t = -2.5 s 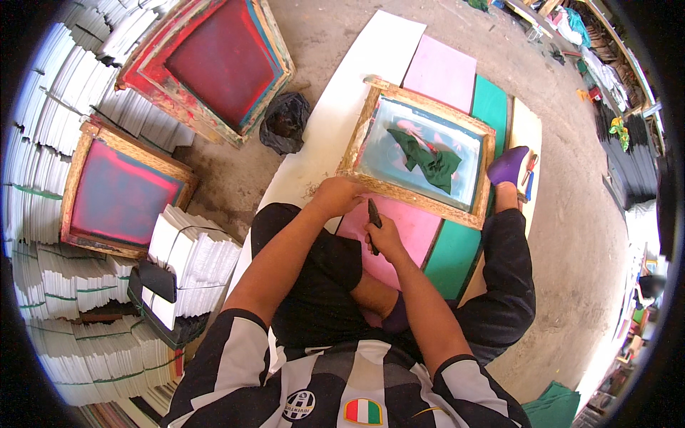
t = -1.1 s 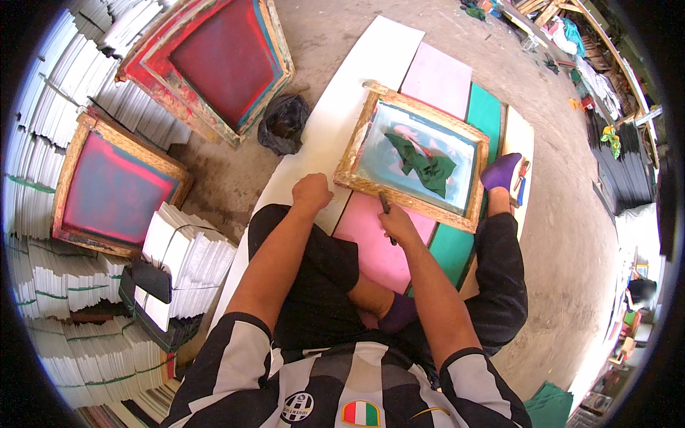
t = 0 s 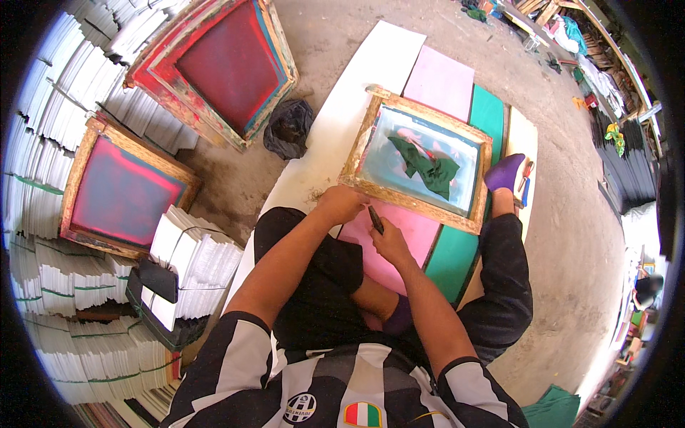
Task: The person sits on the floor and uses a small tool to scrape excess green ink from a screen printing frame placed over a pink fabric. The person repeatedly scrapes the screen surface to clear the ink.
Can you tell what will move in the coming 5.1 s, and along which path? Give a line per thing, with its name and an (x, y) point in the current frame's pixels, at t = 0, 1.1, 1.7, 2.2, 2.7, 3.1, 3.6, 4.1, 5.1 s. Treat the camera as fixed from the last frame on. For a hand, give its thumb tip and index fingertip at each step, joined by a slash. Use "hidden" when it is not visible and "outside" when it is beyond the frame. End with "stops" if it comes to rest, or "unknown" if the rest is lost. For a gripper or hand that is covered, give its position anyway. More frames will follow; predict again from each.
black pliers: (378, 225) (396, 218) (395, 218) (386, 219) (371, 228) (397, 220) (401, 217) (394, 214) (339, 216)
left hand: (364, 208)/(366, 202) (326, 198)/(319, 195) (341, 202)/(326, 198) (354, 205)/(352, 198) (352, 205)/(350, 205) (327, 194)/(322, 195) (338, 206)/(325, 197) (348, 202)/(334, 197) (319, 201)/(317, 200)
right hand: (373, 227)/(378, 228) (390, 213)/(389, 216) (389, 218)/(391, 223) (381, 219)/(386, 220) (364, 232)/(366, 235) (388, 215)/(388, 220) (392, 213)/(393, 221) (388, 216)/(392, 219) (337, 223)/(343, 224)

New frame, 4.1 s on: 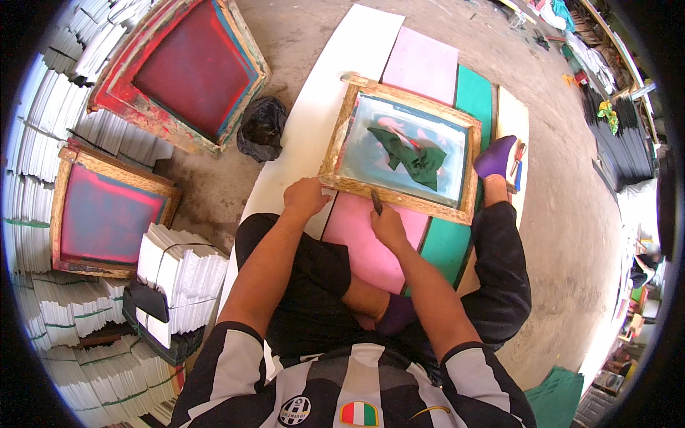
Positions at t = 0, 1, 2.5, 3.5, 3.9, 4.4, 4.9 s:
black pliers: (379, 209) (322, 215) (387, 212) (345, 217) (346, 227) (386, 214) (391, 208)
left hand: (329, 200)/(315, 196) (299, 203)/(297, 201) (341, 210)/(331, 203) (328, 199)/(328, 197) (317, 200)/(315, 199) (300, 200)/(297, 197) (330, 203)/(328, 199)
right hand: (373, 211)/(378, 213) (320, 223)/(327, 223) (379, 210)/(382, 213) (341, 224)/(347, 221) (339, 229)/(338, 230) (379, 210)/(379, 214) (382, 207)/(387, 214)

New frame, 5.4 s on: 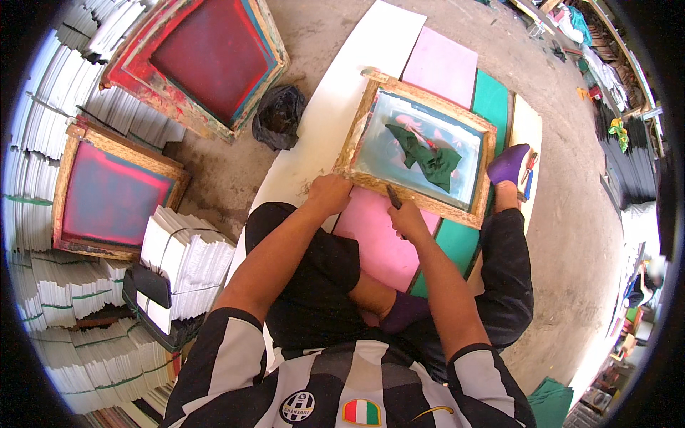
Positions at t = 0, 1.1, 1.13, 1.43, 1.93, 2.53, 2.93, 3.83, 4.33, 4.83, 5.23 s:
black pliers: (397, 203) (387, 216) (391, 212) (398, 208) (396, 208) (387, 209) (365, 216) (375, 206) stops
left hand: (345, 197)/(341, 192) (336, 193)/(333, 192) (331, 193)/(329, 192) (319, 190)/(315, 189) (328, 190)/(319, 184) (340, 191)/(335, 182) (349, 196)/(349, 194) (323, 191)/(316, 186) (335, 195)/(321, 189) (342, 195)/(330, 194) (344, 199)/(333, 195)
right hand: (391, 209)/(396, 216) (381, 211)/(378, 214) (384, 208)/(381, 211) (395, 199)/(388, 204) (391, 203)/(390, 213) (379, 211)/(381, 217) (360, 223)/(363, 225) (367, 205)/(371, 211) (371, 206)/(375, 209) (364, 207)/(366, 210) (366, 206)/(371, 207)

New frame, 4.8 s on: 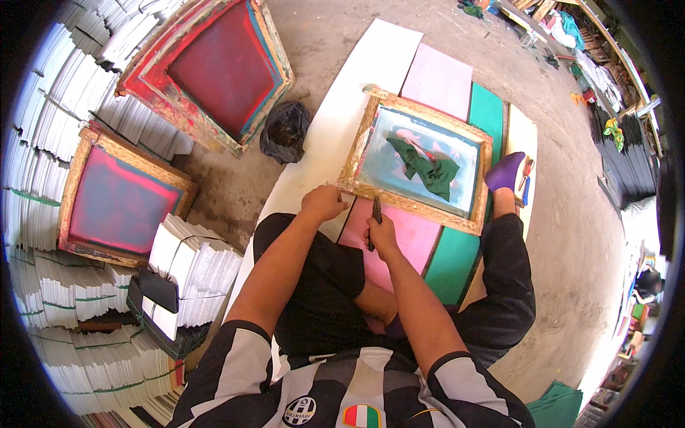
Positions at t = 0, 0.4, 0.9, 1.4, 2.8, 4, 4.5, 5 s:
black pliers: (376, 218) (377, 216) (377, 216) (367, 226) (380, 214) (356, 228) (383, 218) (387, 216)
left hand: (347, 206)/(336, 206) (348, 210)/(338, 207) (351, 208)/(338, 208) (357, 208)/(357, 201) (340, 209)/(328, 202) (338, 204)/(336, 203) (327, 210)/(322, 202) (341, 213)/(329, 203)
right hand: (369, 218)/(370, 221) (370, 217)/(375, 219) (370, 218)/(373, 218) (360, 229)/(360, 227) (377, 216)/(376, 220) (349, 233)/(346, 227) (375, 215)/(375, 215) (379, 212)/(381, 215)

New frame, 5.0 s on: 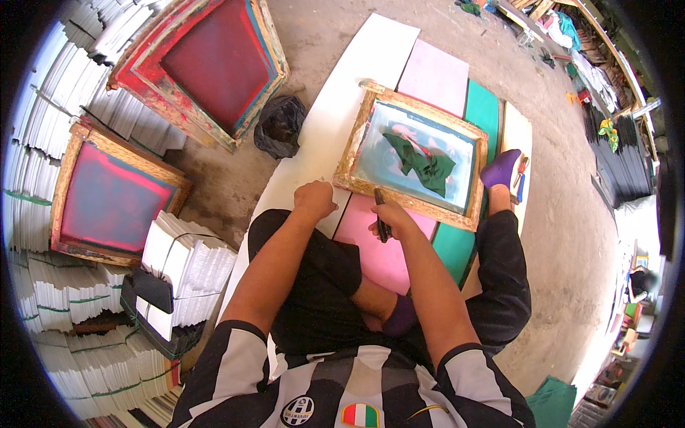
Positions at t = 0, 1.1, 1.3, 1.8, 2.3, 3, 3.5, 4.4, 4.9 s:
black pliers: (382, 212) (342, 219) (338, 218) (369, 218) (383, 212) (381, 213) (360, 223) (374, 222) (388, 211)
left hand: (335, 209)/(323, 199) (328, 208)/(330, 204) (321, 206)/(322, 203) (315, 209)/(310, 199) (331, 214)/(323, 202) (342, 211)/(335, 203) (348, 206)/(344, 202) (325, 201)/(322, 198) (319, 206)/(314, 199)
right hand: (374, 208)/(375, 211) (343, 229)/(343, 225) (339, 235)/(335, 227) (360, 216)/(359, 215) (375, 210)/(378, 214) (375, 214)/(374, 215) (355, 232)/(355, 229) (367, 223)/(365, 224) (382, 206)/(378, 213)

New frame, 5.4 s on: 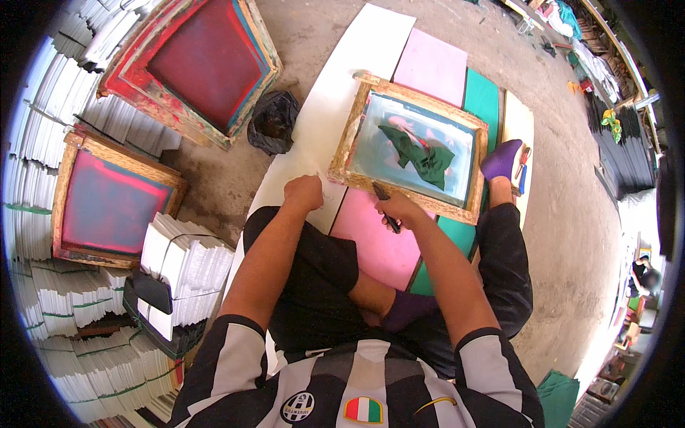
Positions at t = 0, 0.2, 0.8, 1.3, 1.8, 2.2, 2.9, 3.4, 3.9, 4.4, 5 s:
black pliers: (386, 204) (381, 204) (362, 216) (375, 216) (394, 201) (397, 196) (384, 198) (352, 215) (353, 222) (367, 207) (368, 200)
left hand: (314, 197)/(312, 193) (312, 197)/(310, 193) (347, 200)/(346, 196) (334, 196)/(330, 196) (330, 196)/(328, 195) (322, 196)/(320, 194) (314, 196)/(313, 193) (338, 198)/(339, 196) (329, 191)/(323, 190) (325, 207)/(312, 193) (331, 203)/(317, 196)
right hand: (377, 206)/(381, 211) (375, 206)/(378, 212) (358, 221)/(363, 223) (367, 219)/(365, 220) (385, 200)/(391, 210) (388, 197)/(397, 204) (378, 201)/(383, 209) (349, 223)/(352, 225) (349, 224)/(345, 220) (360, 207)/(360, 208) (362, 207)/(363, 213)

